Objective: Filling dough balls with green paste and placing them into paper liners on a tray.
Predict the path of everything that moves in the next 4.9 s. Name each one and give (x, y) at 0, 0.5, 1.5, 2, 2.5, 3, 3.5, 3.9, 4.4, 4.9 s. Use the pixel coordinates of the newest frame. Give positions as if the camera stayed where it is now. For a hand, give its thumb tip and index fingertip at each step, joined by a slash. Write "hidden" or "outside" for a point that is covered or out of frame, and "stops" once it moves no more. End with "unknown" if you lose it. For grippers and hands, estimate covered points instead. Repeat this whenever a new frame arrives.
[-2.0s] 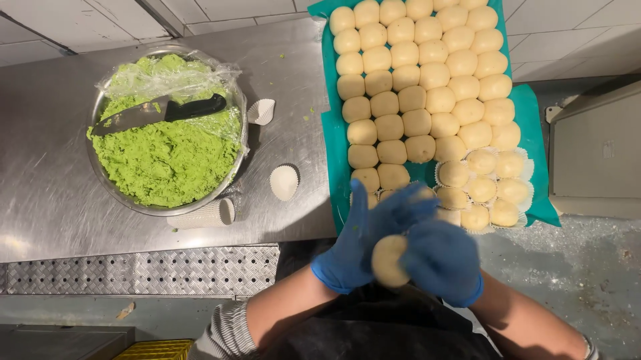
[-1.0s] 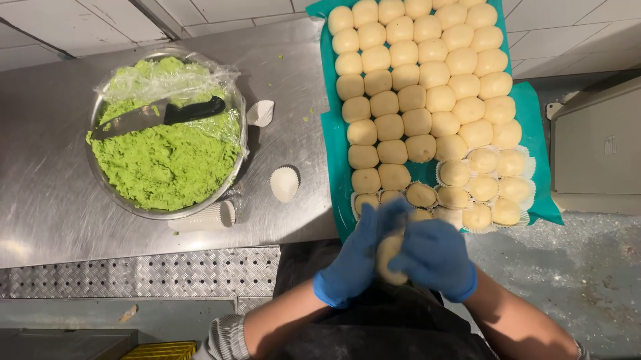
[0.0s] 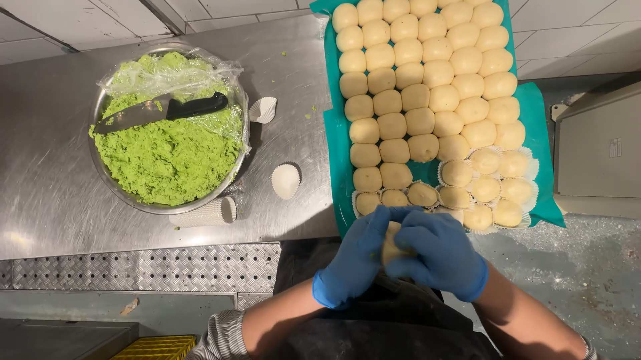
pale dough ball: (394, 247) (393, 245) (373, 237) (364, 250) (359, 246) (355, 243) (284, 245) (293, 200) hidden hidden
small stack of white paper liners: (286, 180) (286, 180) (286, 180) (286, 180) (286, 180) (286, 180) (286, 180) (286, 180) (281, 174) (278, 170)
left hand: (381, 213)/(416, 215) (422, 264)/(407, 214) (349, 201)/(372, 211) (309, 204)/(389, 164) (310, 214)/(402, 181) (290, 211)/(370, 186) (256, 180)/(325, 163) (261, 173)/(283, 161) (291, 175)/(286, 174) (281, 165)/(275, 171)
right hand: (388, 265)/(405, 246) (432, 233)/(416, 229) (381, 291)/(398, 247) (351, 296)/(357, 257) (344, 282)/(340, 253) (339, 260)/(339, 221) (279, 252)/(272, 223) (285, 215)/(285, 202) (287, 182)/(281, 158) (286, 173)/(275, 155)

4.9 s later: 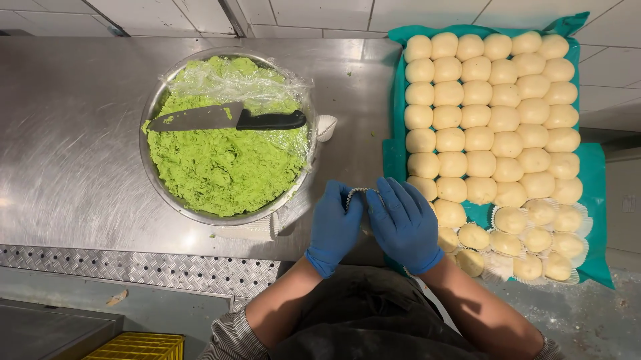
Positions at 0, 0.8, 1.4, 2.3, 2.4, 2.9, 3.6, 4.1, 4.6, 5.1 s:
pale dough ball: hidden (374, 224) (401, 227) (451, 232) (462, 235) (474, 232) (488, 222) (498, 214) stops
white paper liner: hidden (347, 193) (323, 199) (447, 246) (460, 250) (475, 235) (492, 224) (503, 217) stops
small stack of white paper liners: (359, 198) (350, 190) (341, 187) stops
left hand: (359, 192)/(350, 197) (354, 192)/(348, 175) (310, 193)/(315, 178) (446, 222)/(463, 219) (446, 217)/(475, 214) (475, 231)/(476, 222) (402, 217)/(407, 210) (393, 224)/(401, 219) (389, 230)/(395, 221) (396, 230)/(403, 221)
right hand: (374, 205)/(370, 187) (364, 181)/(369, 180) (361, 223)/(364, 210) (468, 242)/(469, 211) (473, 247)/(475, 218) (491, 236)/(491, 212) (478, 222)/(476, 209) (455, 219)/(458, 207) (443, 211)/(462, 215) (449, 218)/(462, 211)

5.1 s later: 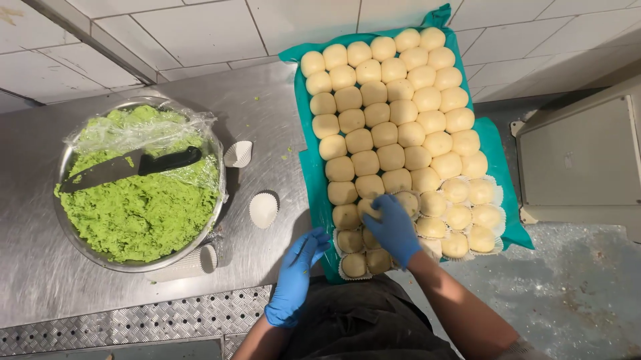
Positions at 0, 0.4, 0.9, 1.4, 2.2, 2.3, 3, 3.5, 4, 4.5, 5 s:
pale dough ball: (370, 209) (355, 235) (377, 259) (386, 258) (417, 275) (412, 273) (425, 281) (408, 273) (409, 289) (401, 302) (394, 293)
left hand: (310, 240)/(321, 229) (342, 233)/(346, 208) (361, 259)/(361, 238) (366, 265)/(372, 246) (386, 279)/(401, 263) (401, 272)/(406, 259) (397, 279)/(399, 264) (397, 285)/(396, 274) (397, 316)/(386, 281) (385, 304)/(381, 291) (391, 303)/(394, 288)
right hand: (365, 216)/(375, 207) (360, 264)/(368, 239) (387, 267)/(390, 234) (385, 266)/(390, 242) (410, 283)/(417, 253) (413, 277)/(414, 262) (416, 293)/(421, 253) (412, 283)/(414, 266) (416, 281)/(415, 273) (394, 320)/(398, 282) (396, 306)/(399, 276)

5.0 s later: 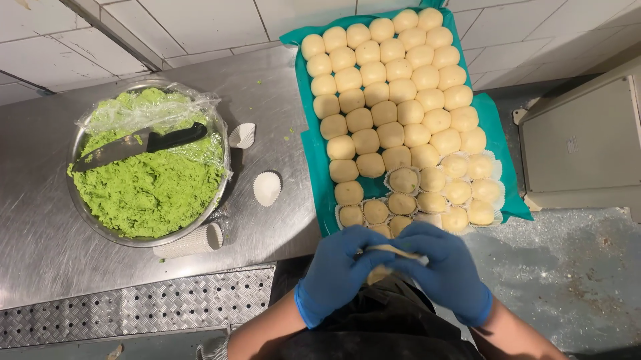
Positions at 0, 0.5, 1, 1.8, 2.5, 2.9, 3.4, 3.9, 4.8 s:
pale dough ball: (393, 252) (394, 246) (279, 256) (88, 260) (81, 239) (88, 237) (76, 247) (74, 248) (77, 240)
left hand: (389, 259)/(391, 246) (379, 253)/(370, 218) (249, 298)/(251, 224) (74, 270)/(82, 251) (69, 244)/(90, 218) (71, 239)/(95, 219) (47, 254)/(72, 234) (33, 259)/(72, 234) (57, 249)/(86, 218)
right hand: (394, 265)/(397, 237) (399, 249)/(397, 240) (314, 239)/(309, 232) (143, 213)/(137, 201) (91, 246)/(85, 229) (92, 235)/(79, 216) (134, 212)/(122, 205) (135, 205)/(123, 194) (109, 238)/(101, 225)

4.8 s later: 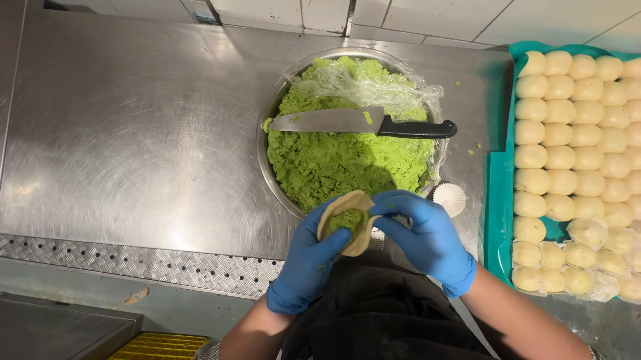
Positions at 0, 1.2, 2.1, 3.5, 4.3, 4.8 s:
pale dough ball: (347, 222) (383, 249) (408, 254) (535, 325) outside outside
left hand: (350, 232)/(353, 198) (386, 255)/(392, 210) (417, 261)/(438, 231) (558, 332)/(589, 320) outside outside
right hand: (377, 228)/(376, 213) (414, 251)/(413, 242) (432, 258)/(443, 257) (534, 335)/(531, 304) outside outside

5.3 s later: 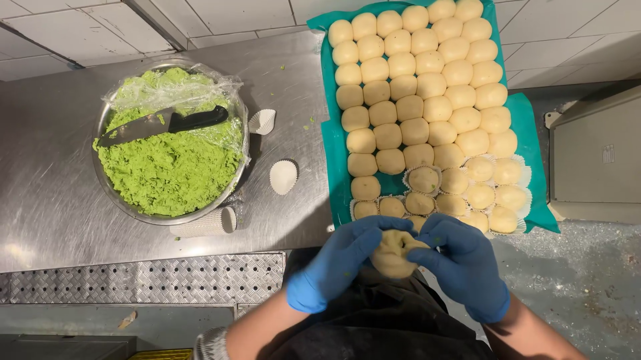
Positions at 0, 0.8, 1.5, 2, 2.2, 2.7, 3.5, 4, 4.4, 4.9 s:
pale dough ball: (397, 253) (385, 268) (372, 274) (379, 276) (388, 261) (390, 248) (368, 252) (362, 256) (340, 246) (390, 263)
left hand: (384, 243)/(410, 236) (342, 194)/(426, 205) (344, 210)/(414, 217) (345, 214)/(417, 216) (355, 229)/(411, 214) (372, 236)/(379, 198) (367, 235)/(399, 222) (376, 253)/(372, 211) (334, 222)/(344, 234) (333, 227)/(359, 190)
right hand: (406, 263)/(420, 252) (392, 290)/(403, 271) (370, 291)/(386, 278) (374, 300)/(389, 278) (387, 273)/(401, 263) (388, 249)/(403, 247) (387, 264)/(387, 238) (388, 263)/(385, 243) (424, 245)/(422, 218) (405, 271)/(397, 249)

